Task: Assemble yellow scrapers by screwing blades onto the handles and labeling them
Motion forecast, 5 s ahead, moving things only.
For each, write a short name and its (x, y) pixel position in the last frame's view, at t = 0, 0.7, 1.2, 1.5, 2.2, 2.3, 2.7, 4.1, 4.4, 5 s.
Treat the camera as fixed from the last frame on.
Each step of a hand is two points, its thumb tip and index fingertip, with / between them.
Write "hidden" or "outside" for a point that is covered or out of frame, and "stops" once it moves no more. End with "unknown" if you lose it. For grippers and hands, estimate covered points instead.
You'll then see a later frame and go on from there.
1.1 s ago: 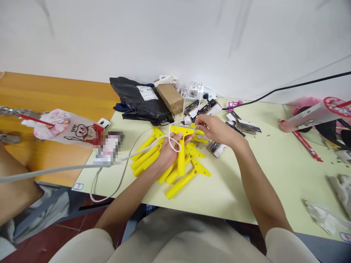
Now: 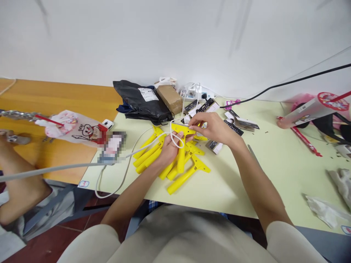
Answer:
metal scraper blade: hidden hidden hidden hidden (199, 128) (199, 128) (199, 129) (205, 136) stops
left hand: (186, 132)/(184, 132) (184, 131)/(181, 133) (180, 127)/(178, 123) (179, 125)/(178, 124) (183, 130)/(181, 131) (184, 129)/(182, 131) (183, 128)/(183, 128) (184, 129)/(184, 132) stops
right hand: (191, 127)/(190, 128) (205, 122)/(204, 123) (207, 131)/(204, 133) (208, 130)/(205, 132) (206, 131)/(208, 129) (207, 131)/(208, 129) (209, 130)/(209, 130) (213, 134)/(210, 137) (211, 134)/(211, 140) (210, 139)/(207, 141)

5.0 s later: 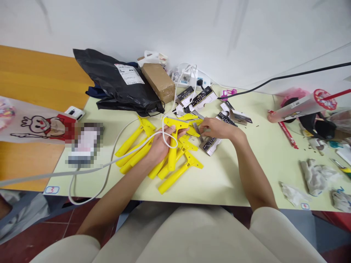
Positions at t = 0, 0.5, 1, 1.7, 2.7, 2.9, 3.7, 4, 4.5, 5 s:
left hand: (179, 125)/(178, 126) (178, 125)/(177, 125) (177, 123)/(175, 123) (174, 121)/(172, 122) (176, 122)/(175, 121) (176, 122)/(176, 121) (174, 121)/(174, 120) (174, 123)/(173, 120) (174, 120)/(173, 119) (175, 121)/(174, 117)
right hand: (204, 133)/(201, 135) (206, 121)/(207, 122) (203, 115)/(203, 115) (188, 132)/(185, 134) (194, 130)/(189, 132) (194, 130)/(189, 133) (190, 126)/(192, 126) (195, 109)/(201, 112) (183, 135)/(182, 137) (180, 134)/(180, 137)

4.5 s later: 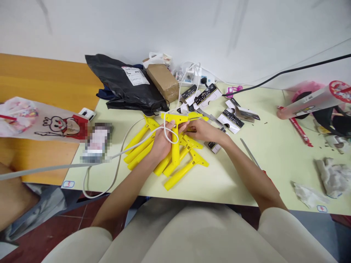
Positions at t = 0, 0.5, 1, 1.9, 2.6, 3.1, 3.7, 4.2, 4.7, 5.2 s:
yellow plastic scraper: (175, 134) (175, 134) (176, 135) (180, 137) (180, 139) (185, 140) (208, 167) (210, 176) (204, 183) (214, 163)
left hand: (178, 117)/(177, 117) (179, 118)/(179, 115) (179, 118)/(180, 116) (186, 126)/(184, 123) (185, 124)/(184, 121) (189, 124)/(193, 125) (218, 152)/(215, 158) (222, 165)/(220, 168) (216, 172)/(208, 174) (225, 147)/(219, 148)
right hand: (188, 133)/(187, 135) (185, 132)/(185, 135) (183, 131)/(182, 134) (183, 126)/(191, 125) (186, 124)/(193, 124) (196, 116)/(198, 128) (216, 162)/(215, 159) (220, 176)/(212, 171) (226, 176)/(221, 173) (228, 146)/(225, 148)

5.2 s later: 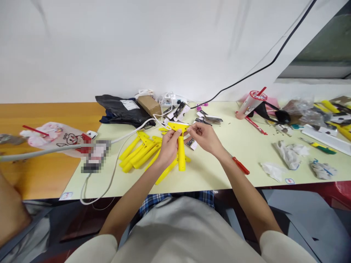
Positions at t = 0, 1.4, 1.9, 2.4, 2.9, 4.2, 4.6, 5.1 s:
yellow plastic scraper: (180, 142) (170, 111) (173, 111) (170, 130) (168, 135) (178, 112) (186, 109) (166, 128)
left hand: (183, 129)/(183, 132) (167, 101)/(166, 99) (171, 100)/(169, 102) (175, 119)/(172, 124) (173, 123)/(172, 127) (179, 118)/(176, 103) (185, 116)/(187, 107) (169, 123)/(165, 121)
right hand: (186, 129)/(188, 133) (187, 97)/(186, 89) (191, 91)/(193, 90) (175, 96)/(176, 101) (166, 120)/(169, 123) (178, 106)/(183, 110) (182, 100)/(190, 106) (178, 99)/(178, 96)

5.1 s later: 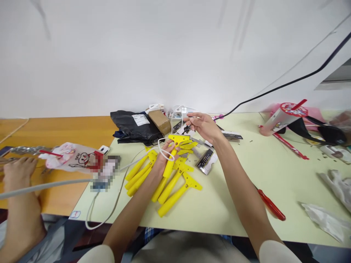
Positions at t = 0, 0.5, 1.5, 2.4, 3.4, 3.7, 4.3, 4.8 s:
right hand: (187, 120)/(188, 116) (178, 124)/(181, 131) (179, 140)/(181, 140) (183, 145)/(185, 145) (183, 144)/(186, 145) (184, 143)/(186, 144) (183, 145)/(188, 144) (182, 123)/(188, 123)

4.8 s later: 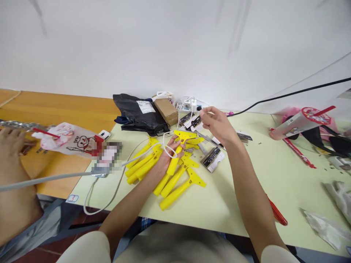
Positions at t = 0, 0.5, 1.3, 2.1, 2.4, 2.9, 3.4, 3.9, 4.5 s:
yellow plastic scraper: (178, 148) (178, 149) (179, 149) (181, 150) (180, 151) stops
left hand: (182, 142)/(178, 137) (182, 143)/(178, 136) (183, 144)/(180, 137) (185, 146)/(180, 139) (185, 145)/(180, 140) (186, 147)/(181, 141) stops
right hand: (196, 117)/(202, 116) (204, 115)/(208, 103) (199, 105)/(200, 114) (190, 129)/(181, 130) (185, 134)/(183, 137) (184, 138)/(186, 138) (184, 137)/(187, 136) (186, 141)/(186, 137) (187, 141)/(183, 137)

